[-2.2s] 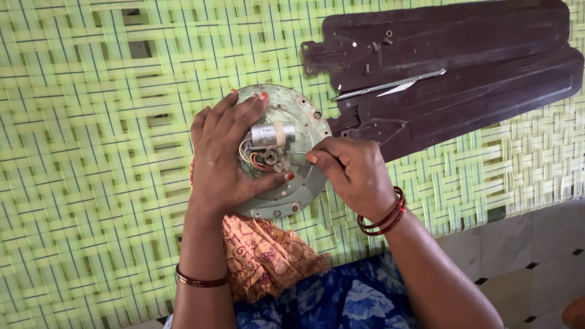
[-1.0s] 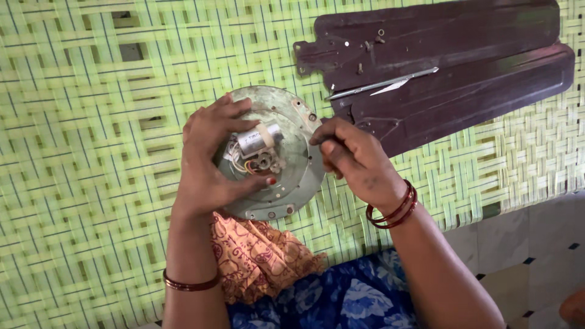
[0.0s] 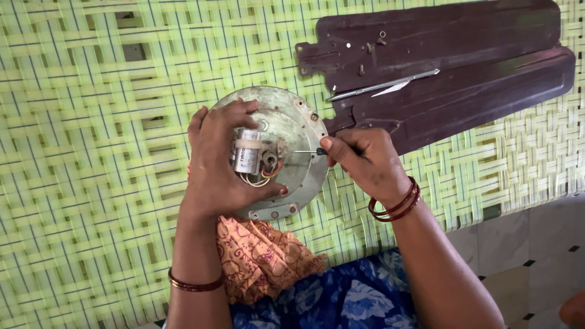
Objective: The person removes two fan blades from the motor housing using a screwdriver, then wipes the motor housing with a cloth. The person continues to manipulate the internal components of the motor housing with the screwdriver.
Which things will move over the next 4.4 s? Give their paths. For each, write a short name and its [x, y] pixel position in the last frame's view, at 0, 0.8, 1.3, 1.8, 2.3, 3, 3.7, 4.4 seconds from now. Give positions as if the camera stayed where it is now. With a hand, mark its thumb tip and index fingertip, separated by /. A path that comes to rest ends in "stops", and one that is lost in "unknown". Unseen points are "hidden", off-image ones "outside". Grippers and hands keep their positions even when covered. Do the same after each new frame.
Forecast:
left hand: [283, 191]/[254, 125] [283, 177]/[258, 129] [282, 176]/[257, 128] [282, 174]/[258, 127] [284, 174]/[258, 127] [284, 170]/[256, 127] stops
right hand: [325, 142]/[331, 163] [320, 150]/[323, 151] [318, 156]/[321, 145] [330, 144]/[328, 143] [324, 147]/[329, 144] [333, 138]/[331, 143] [328, 141]/[326, 137] [334, 134]/[332, 141]

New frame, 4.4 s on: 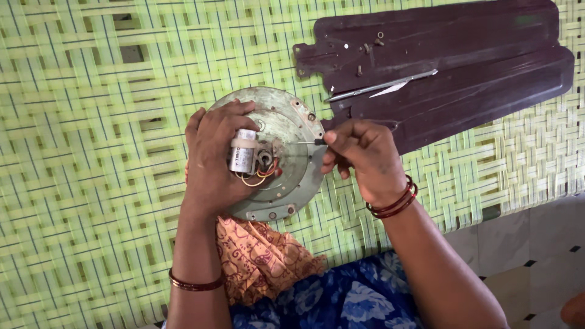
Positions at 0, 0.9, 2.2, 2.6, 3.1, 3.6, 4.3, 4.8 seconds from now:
right hand: [331, 135]/[330, 142] [325, 137]/[324, 145] [318, 145]/[318, 139] [326, 147]/[326, 147] [323, 147]/[321, 150] [317, 155]/[318, 148] [315, 149]/[317, 152] [310, 153]/[315, 153]

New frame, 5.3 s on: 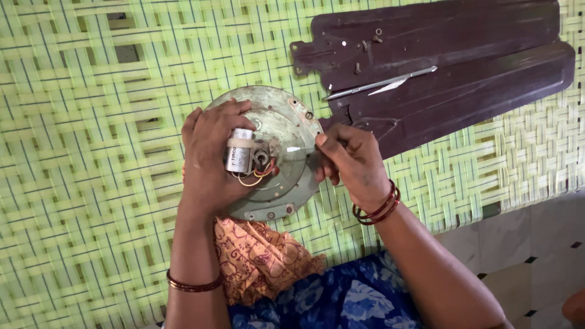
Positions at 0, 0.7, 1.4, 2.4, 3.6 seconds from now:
small black-handled screwdriver: [317, 148] [312, 149] [311, 150] [319, 139] [305, 203]
silver cylindrical capacitor with wired mount: [239, 151] [240, 151] [240, 150] [240, 167] [250, 178]
left hand: [277, 167]/[251, 128] [278, 168]/[251, 127] [278, 168]/[250, 127] [256, 174]/[233, 143] [238, 156]/[229, 130]
right hand: [321, 137]/[320, 154] [310, 144]/[312, 155] [308, 154]/[314, 147] [318, 144]/[316, 139] [316, 207]/[314, 208]

